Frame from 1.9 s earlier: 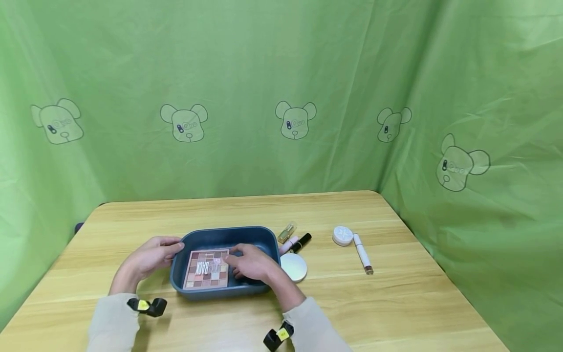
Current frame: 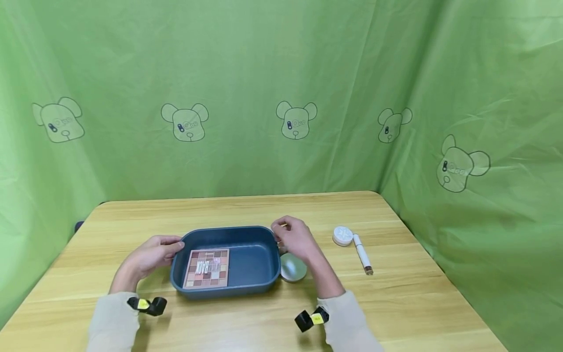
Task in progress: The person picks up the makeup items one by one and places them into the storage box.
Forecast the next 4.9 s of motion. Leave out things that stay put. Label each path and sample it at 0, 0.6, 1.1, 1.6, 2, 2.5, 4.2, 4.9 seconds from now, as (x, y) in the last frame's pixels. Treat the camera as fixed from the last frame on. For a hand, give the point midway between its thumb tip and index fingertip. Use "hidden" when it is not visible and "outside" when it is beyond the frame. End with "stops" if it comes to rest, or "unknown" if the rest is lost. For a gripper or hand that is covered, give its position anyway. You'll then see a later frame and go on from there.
right hand: (286, 226) (296, 224) (301, 225) (300, 231) (301, 239) (302, 252) (301, 261) (302, 260)

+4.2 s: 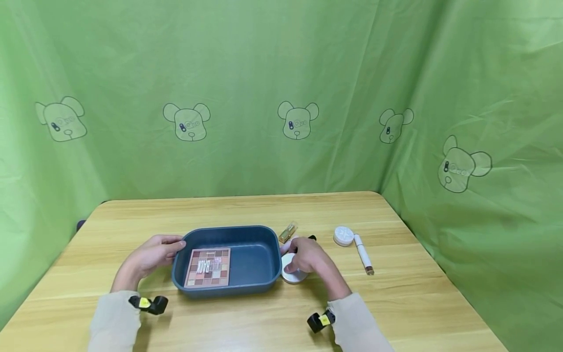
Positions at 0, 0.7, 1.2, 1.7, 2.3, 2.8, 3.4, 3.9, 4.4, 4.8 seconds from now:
round compact with mirrored lid: (294, 268) (294, 268) (294, 268) (294, 266) (295, 263) (294, 256) (293, 249) (293, 246) stops
right hand: (302, 261) (304, 260) (303, 257) (304, 253) (306, 247) (309, 240) (307, 234) (307, 232) stops

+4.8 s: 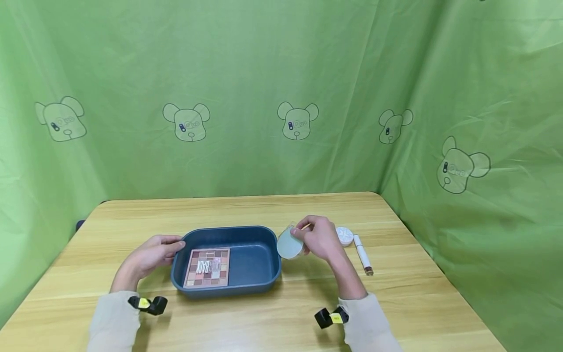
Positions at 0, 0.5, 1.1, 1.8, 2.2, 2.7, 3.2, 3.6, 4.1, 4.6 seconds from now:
round compact with mirrored lid: (290, 242) (284, 243) (275, 245) (268, 247) (265, 248) (262, 249) (257, 251) (252, 253) (248, 255) (248, 257)
right hand: (307, 230) (302, 231) (293, 233) (286, 234) (284, 236) (280, 237) (275, 240) (271, 241) (267, 244) (266, 247)

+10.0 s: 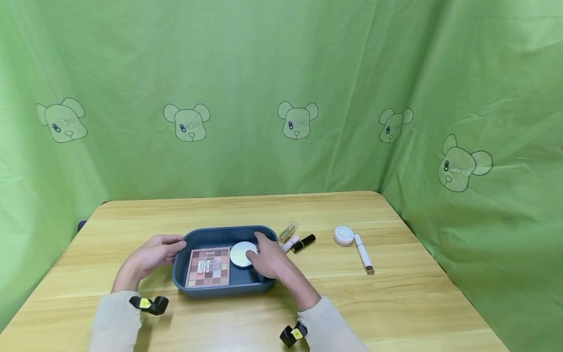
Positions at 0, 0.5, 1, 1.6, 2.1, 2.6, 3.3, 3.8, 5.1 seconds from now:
right hand: (267, 239) (273, 230) (283, 225) (302, 216) (321, 212) (336, 212) (345, 218) (348, 224) (347, 232)

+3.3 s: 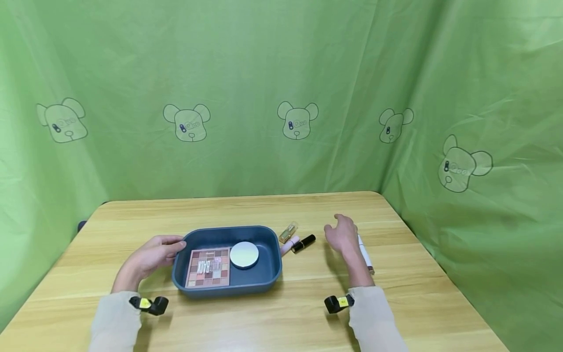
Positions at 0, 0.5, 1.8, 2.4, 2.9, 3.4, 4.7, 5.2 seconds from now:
small white round cosmetic case: hidden hidden (337, 232) (335, 235) (334, 235) (334, 235) (325, 230) (322, 228)
right hand: (345, 218) (348, 224) (347, 233) (347, 238) (350, 240) (349, 239) (336, 231) (333, 229)

